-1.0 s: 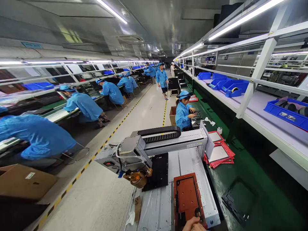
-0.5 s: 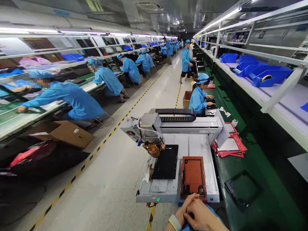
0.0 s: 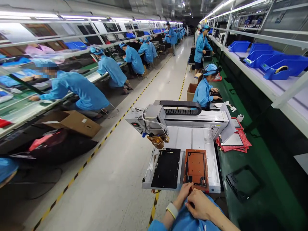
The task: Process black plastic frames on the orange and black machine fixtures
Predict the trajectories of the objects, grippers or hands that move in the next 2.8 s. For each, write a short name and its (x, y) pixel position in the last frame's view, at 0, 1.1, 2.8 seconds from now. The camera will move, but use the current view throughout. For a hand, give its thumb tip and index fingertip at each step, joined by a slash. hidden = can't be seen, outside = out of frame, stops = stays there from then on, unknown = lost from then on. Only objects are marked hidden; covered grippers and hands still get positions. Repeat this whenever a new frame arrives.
black plastic frame: (167, 168) (167, 168) (131, 176)
black hinged fixture lid: (167, 168) (172, 164) (133, 165)
left hand: (194, 182)/(194, 190) (179, 166)/(177, 168) (146, 161)/(146, 168)
right hand: (187, 205)/(189, 208) (192, 200)/(194, 208) (156, 214)/(151, 202)

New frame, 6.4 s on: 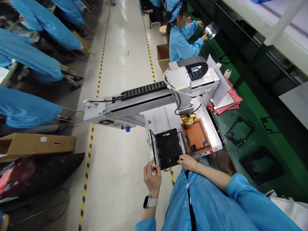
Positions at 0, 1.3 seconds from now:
black hinged fixture lid: (153, 149) (168, 148)
left hand: (156, 165)/(154, 161) (183, 160)/(182, 153)
right hand: (179, 165)/(178, 164) (233, 159)/(231, 157)

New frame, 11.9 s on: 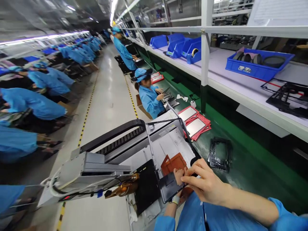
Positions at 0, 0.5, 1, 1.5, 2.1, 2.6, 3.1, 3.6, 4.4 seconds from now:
black plastic frame: (171, 154) (178, 153) (195, 145) (265, 162) (264, 156) stops
black plastic frame: (220, 154) (220, 154) (220, 154) (220, 154) (222, 154) (205, 157) (177, 171) (177, 171) (176, 174)
orange hinged fixture lid: hidden hidden (168, 170) (171, 171) (169, 172) (164, 175) (163, 174) (162, 174) (161, 176)
right hand: (189, 181)/(181, 181) (193, 178)/(186, 176) (196, 168)/(195, 165) (260, 169)/(259, 167) (221, 168)/(219, 169) (206, 173)/(203, 173) (186, 185)/(177, 183) (187, 181)/(180, 182) (188, 192)/(187, 189)

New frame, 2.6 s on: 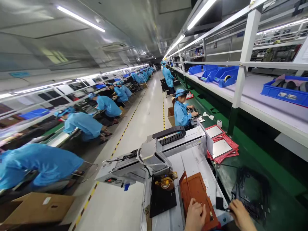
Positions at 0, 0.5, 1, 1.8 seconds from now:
black plastic frame: (230, 187) (196, 194) (196, 193) (196, 197)
left hand: (202, 205)/(204, 216) (198, 205)/(201, 213) (197, 207)/(202, 214) (189, 223)/(194, 208)
right hand: (230, 212)/(226, 210) (202, 218)/(192, 210) (204, 212)/(196, 209) (204, 228)/(203, 223)

